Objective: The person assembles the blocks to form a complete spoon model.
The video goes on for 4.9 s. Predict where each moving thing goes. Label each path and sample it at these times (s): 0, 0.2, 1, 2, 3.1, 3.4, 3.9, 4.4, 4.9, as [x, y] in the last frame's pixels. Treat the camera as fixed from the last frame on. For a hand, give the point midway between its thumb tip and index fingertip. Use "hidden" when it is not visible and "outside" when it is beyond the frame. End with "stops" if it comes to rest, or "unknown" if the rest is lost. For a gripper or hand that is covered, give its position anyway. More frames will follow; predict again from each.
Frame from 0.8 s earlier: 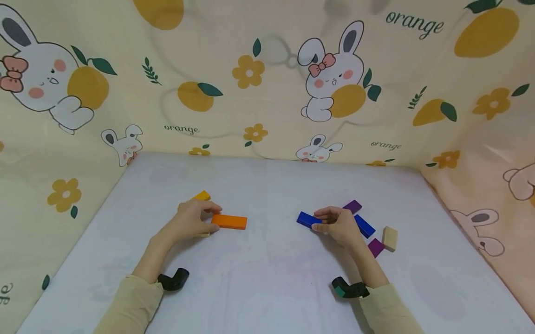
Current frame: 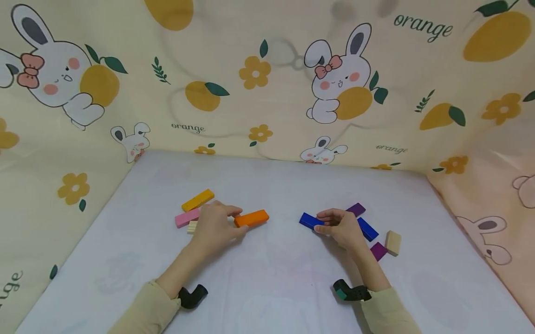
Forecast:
long orange block: [252, 219] [256, 220] [258, 231] [269, 237] [273, 242] stops
blue block: [312, 222] [312, 222] [312, 223] [312, 221] [311, 221] [311, 221] [311, 221] [295, 214] [279, 215]
left hand: [250, 220] [255, 223] [261, 229] [275, 233] [276, 238] [276, 237] [277, 238] [275, 240] [275, 243]
right hand: [321, 221] [322, 222] [321, 222] [321, 222] [320, 221] [319, 224] [320, 223] [304, 215] [289, 214]

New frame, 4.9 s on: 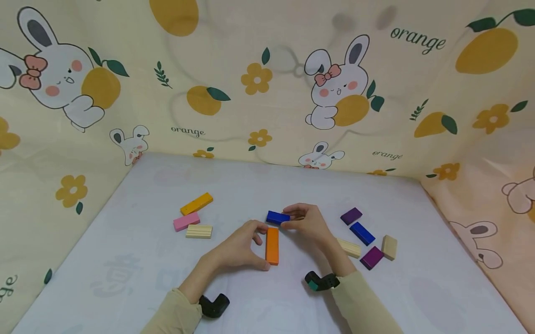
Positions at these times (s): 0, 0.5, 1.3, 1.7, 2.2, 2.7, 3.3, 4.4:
left hand: [274, 246] [277, 247] [279, 247] [279, 245] [280, 235] stops
right hand: [287, 218] [287, 220] [285, 221] [285, 221] [285, 221] [287, 218] [358, 228] [379, 254]

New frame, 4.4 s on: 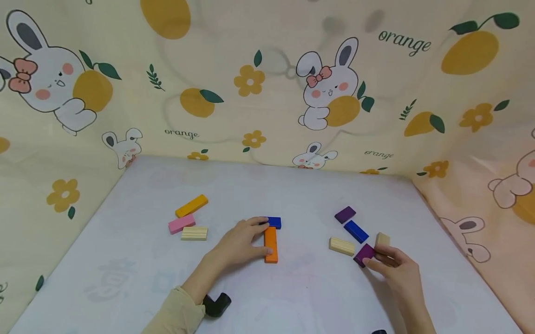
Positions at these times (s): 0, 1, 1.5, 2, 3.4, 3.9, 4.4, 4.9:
magenta-purple block: [364, 255] [363, 255] [366, 254] [366, 249] [279, 277] [274, 275] stops
right hand: [373, 252] [368, 255] [370, 250] [370, 246] [282, 278] [279, 274] [278, 273] [284, 266]

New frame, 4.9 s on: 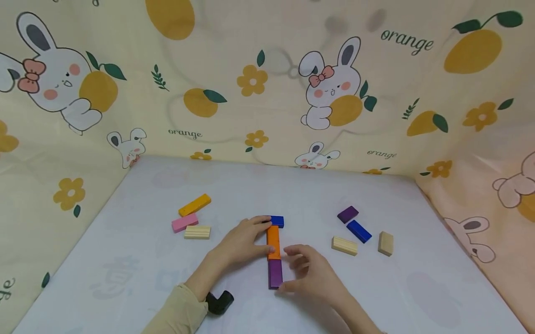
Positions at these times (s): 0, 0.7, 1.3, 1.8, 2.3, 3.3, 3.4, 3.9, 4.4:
striped natural wood block: [344, 246] [344, 245] [343, 248] [342, 250] [341, 250] [343, 247] [342, 244] [297, 282] [286, 303]
right hand: [287, 265] [352, 234] [350, 236] [350, 237] [346, 247] [347, 245] [345, 242] [300, 279] [288, 300]

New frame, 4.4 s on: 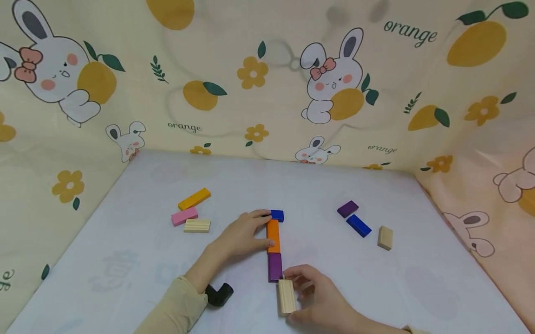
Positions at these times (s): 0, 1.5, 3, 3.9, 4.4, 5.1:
striped natural wood block: [286, 297] [274, 295] stops
right hand: [288, 294] [280, 290] [279, 253] [276, 257] stops

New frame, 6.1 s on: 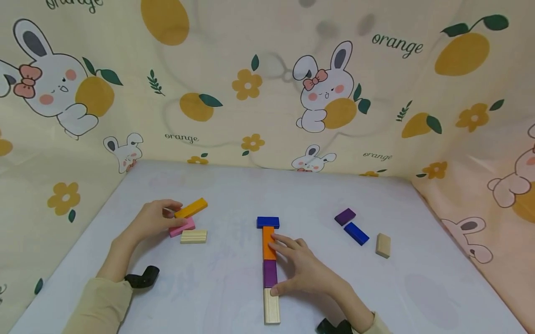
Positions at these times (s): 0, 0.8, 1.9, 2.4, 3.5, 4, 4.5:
long yellow block: [191, 209] [192, 208] [191, 204] [231, 199] [265, 211] stops
left hand: [190, 214] [186, 211] [187, 206] [225, 200] [261, 209] stops

